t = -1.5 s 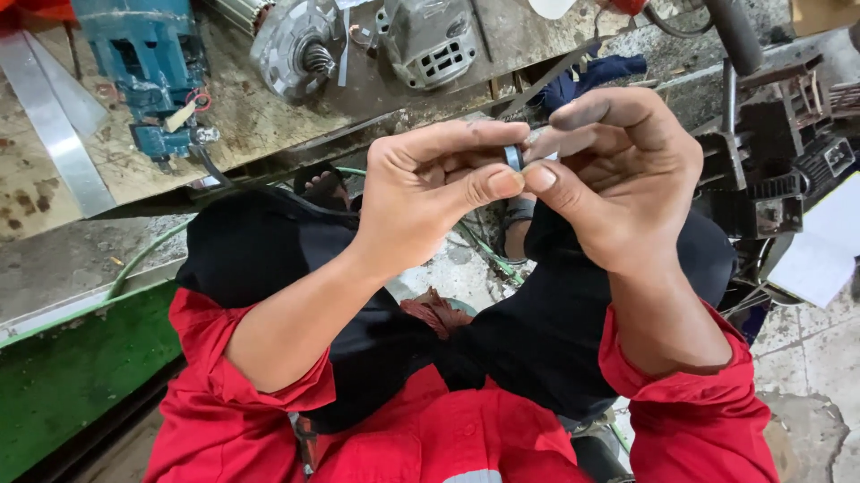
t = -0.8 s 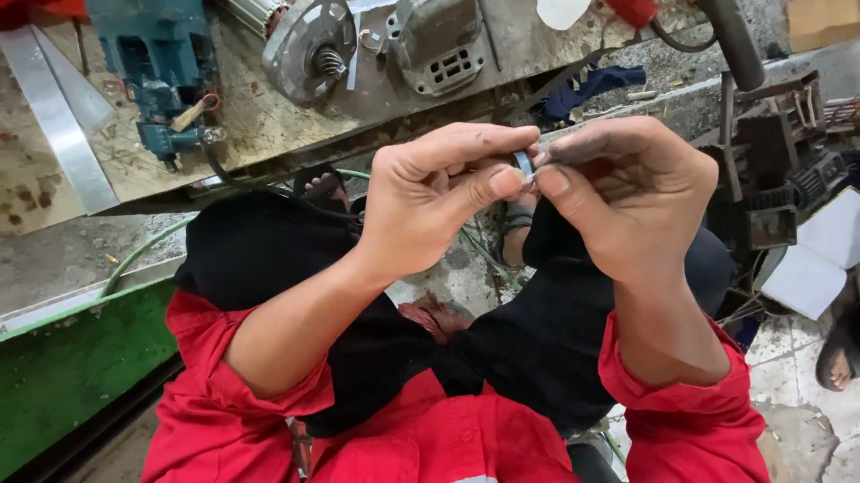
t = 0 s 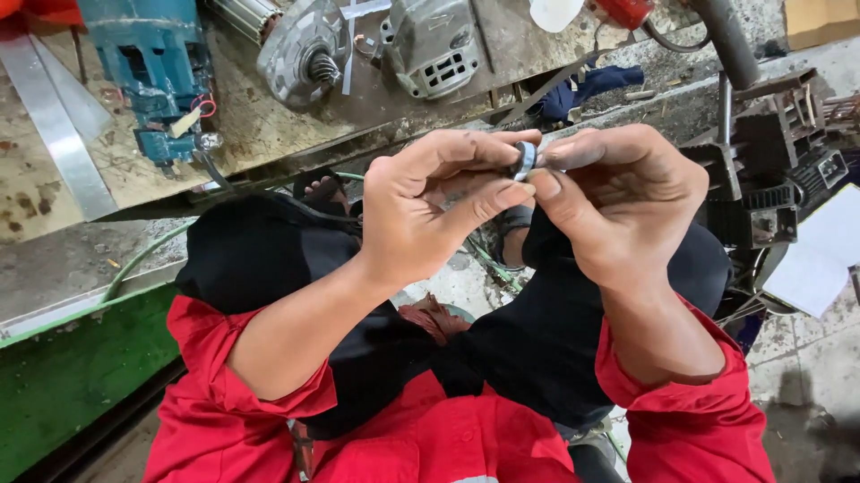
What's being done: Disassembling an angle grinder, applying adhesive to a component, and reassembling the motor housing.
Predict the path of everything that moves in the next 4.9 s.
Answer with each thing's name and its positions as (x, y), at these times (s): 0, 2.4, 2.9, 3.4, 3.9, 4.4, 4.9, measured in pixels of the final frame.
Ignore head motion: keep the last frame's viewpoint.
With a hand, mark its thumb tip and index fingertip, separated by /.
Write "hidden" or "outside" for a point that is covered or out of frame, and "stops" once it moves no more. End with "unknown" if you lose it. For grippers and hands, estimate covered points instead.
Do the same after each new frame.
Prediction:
small metal bearing wrapped with shim strip: (525, 160) (513, 118) (510, 102) (483, 83) (493, 97) (490, 96) (490, 104)
orange-handled scissors: (679, 27) (679, 27) (614, 110) (546, 196) (499, 190) (510, 185) (725, 94)
left hand: (518, 195)/(509, 161) (503, 150)/(498, 134) (499, 136)/(496, 118) (475, 122)/(473, 109) (485, 135)/(483, 120) stops

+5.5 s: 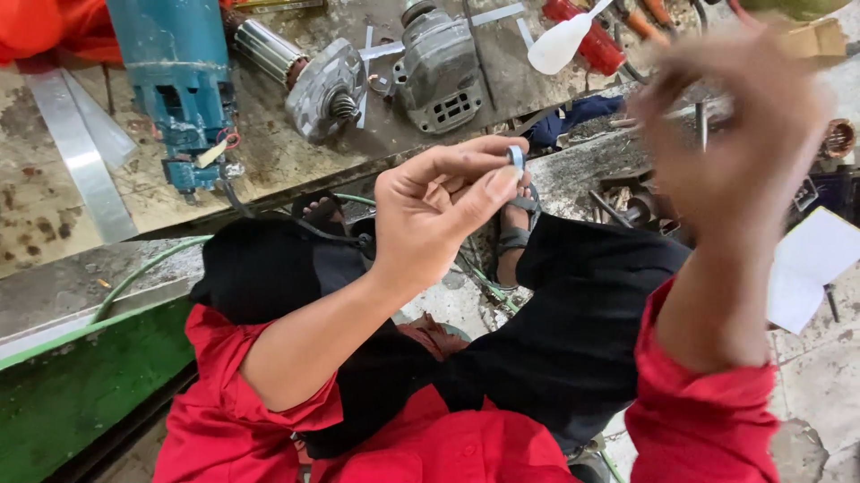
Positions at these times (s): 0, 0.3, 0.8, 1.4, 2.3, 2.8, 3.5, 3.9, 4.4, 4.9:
small metal bearing wrapped with shim strip: (516, 158) (519, 160) (526, 163) (530, 181) (536, 207) (547, 219) (545, 224) (529, 190) (537, 195) (541, 199)
left hand: (504, 188)/(508, 174) (524, 214)/(529, 192) (521, 198)/(518, 173) (532, 209)/(544, 181) (541, 231)/(550, 192) (552, 240)/(560, 196) (550, 247)/(557, 195) (517, 202)/(535, 157) (523, 202)/(535, 166) (524, 204)/(534, 174)
right hand: (626, 85)/(641, 52) (537, 220)/(534, 185) (567, 188)/(592, 177) (554, 186)/(574, 179) (570, 182)/(572, 184) (591, 197)/(590, 193) (593, 190)/(594, 196) (569, 183)/(583, 196) (558, 199)/(590, 175) (557, 207)/(560, 212)

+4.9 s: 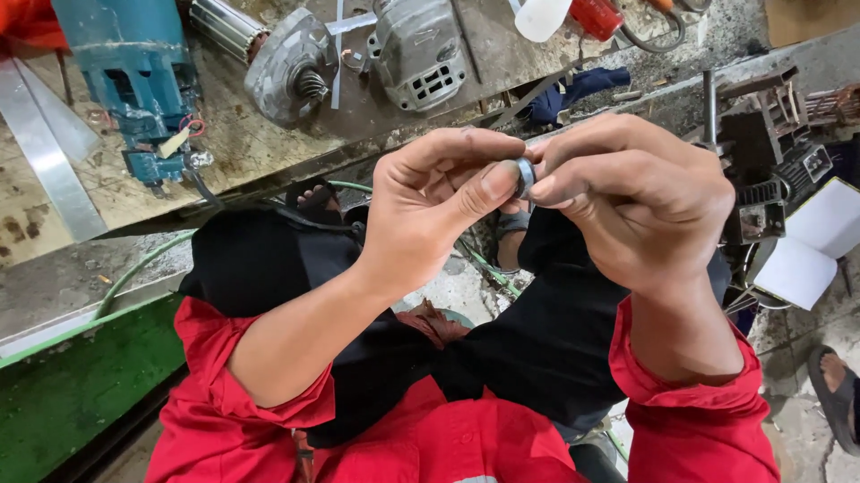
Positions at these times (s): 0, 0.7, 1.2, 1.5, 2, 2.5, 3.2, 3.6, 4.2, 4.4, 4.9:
small metal bearing wrapped with shim strip: (523, 177) (533, 191) (535, 193) (530, 194) (533, 188) (529, 190) (524, 174) (525, 177) (529, 224) (539, 239) (501, 203)
left hand: (504, 183)/(515, 150) (520, 223)/(519, 170) (524, 219)/(520, 174) (519, 215)/(512, 178) (523, 215)/(517, 170) (524, 220)/(519, 170) (514, 192)/(524, 151) (517, 204)/(514, 162) (528, 241)/(521, 215) (539, 257)/(526, 225) (498, 220)/(488, 124)
right hand: (541, 185)/(544, 191) (537, 219)/(566, 172) (544, 217)/(565, 189) (538, 216)/(563, 183) (543, 212)/(570, 183) (541, 209)/(572, 186) (544, 206)/(572, 162) (541, 199)/(556, 181) (556, 233)/(580, 217) (554, 225)/(600, 197) (625, 24)/(658, 5)

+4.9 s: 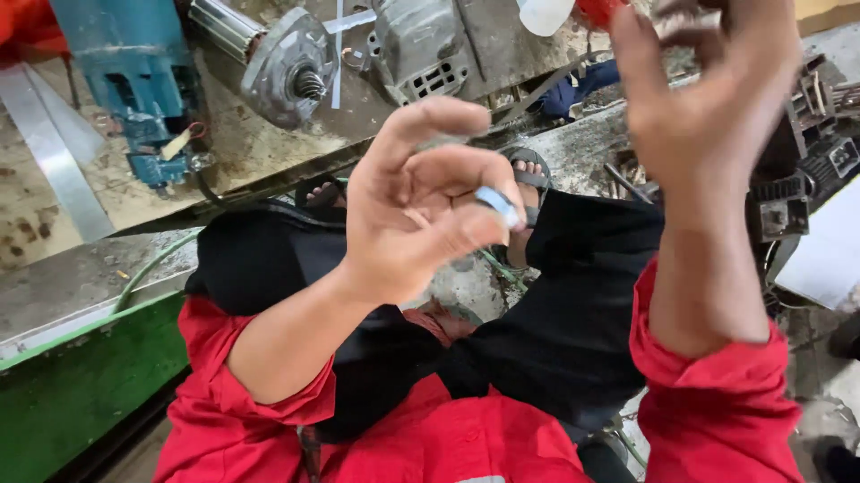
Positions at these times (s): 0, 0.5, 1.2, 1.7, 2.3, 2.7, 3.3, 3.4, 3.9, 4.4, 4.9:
small metal bearing wrapped with shim strip: (497, 204) (459, 192) (479, 267) (492, 259) hidden hidden hidden hidden (495, 246) (501, 276) (489, 280)
white glue bottle: (544, 13) (619, 95) (754, 242) (702, 280) (703, 287) (705, 289) (715, 282) (712, 282) (800, 137) (569, 24) (549, 9)
left hand: (494, 222)/(483, 123) (451, 202)/(459, 152) (456, 278)/(454, 271) (438, 282)/(472, 258) (489, 259)/(485, 253) (496, 255)/(495, 250) (499, 254)/(500, 246) (499, 253)/(501, 244) (491, 241)/(495, 220) (502, 273)/(509, 253) (483, 281)/(499, 263)

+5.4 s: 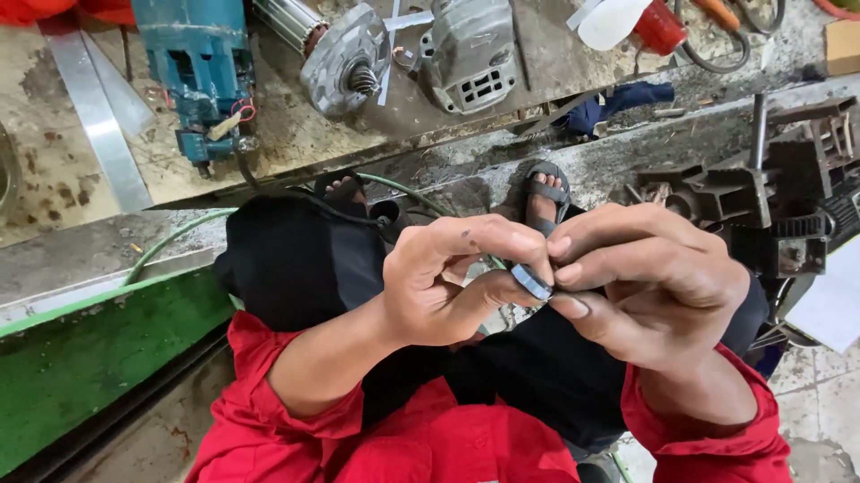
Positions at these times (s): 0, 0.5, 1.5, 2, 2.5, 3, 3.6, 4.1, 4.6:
small metal bearing wrapped with shim strip: (532, 282) (527, 279) (525, 270) (548, 263) (546, 263) (544, 254) (544, 251) (541, 265) (556, 266)
left hand: (523, 282)/(539, 251) (529, 282)/(528, 251) (523, 276)/(522, 243) (541, 277)/(542, 192) (546, 279)/(556, 201) (543, 270)/(551, 200) (544, 261)/(556, 211) (545, 267)/(555, 252) (549, 289)/(561, 249)
right hand: (556, 300)/(571, 275) (551, 293)/(565, 272) (558, 286)/(560, 258) (568, 286)/(576, 267) (560, 285)/(573, 268) (559, 274)/(571, 259) (558, 271)/(572, 254) (568, 290)/(571, 261) (570, 276)/(582, 256)

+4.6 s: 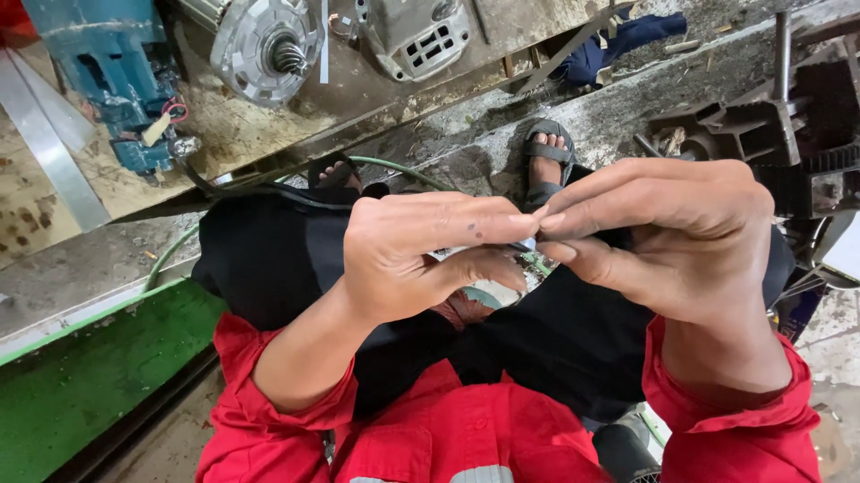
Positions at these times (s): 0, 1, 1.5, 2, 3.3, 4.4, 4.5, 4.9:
small metal bearing wrapped with shim strip: (525, 243) (518, 253) (513, 243) (519, 269) (552, 166) (567, 138) (560, 139) (569, 104)
motor armature with fan and gear plate: (238, 26) (238, 26) (238, 26) (238, 26) hidden (372, 149) (366, 146) (367, 173)
left hand: (520, 269)/(525, 225) (527, 271)/(538, 221) (507, 264)/(517, 155) (511, 274)/(526, 146) unknown
right hand: (544, 252)/(554, 229) (554, 269)/(556, 244) (535, 297)/(548, 218) (532, 291)/(518, 237) (541, 202)/(572, 134) (546, 177)/(597, 120) (548, 177)/(593, 116) (566, 147)/(601, 96)

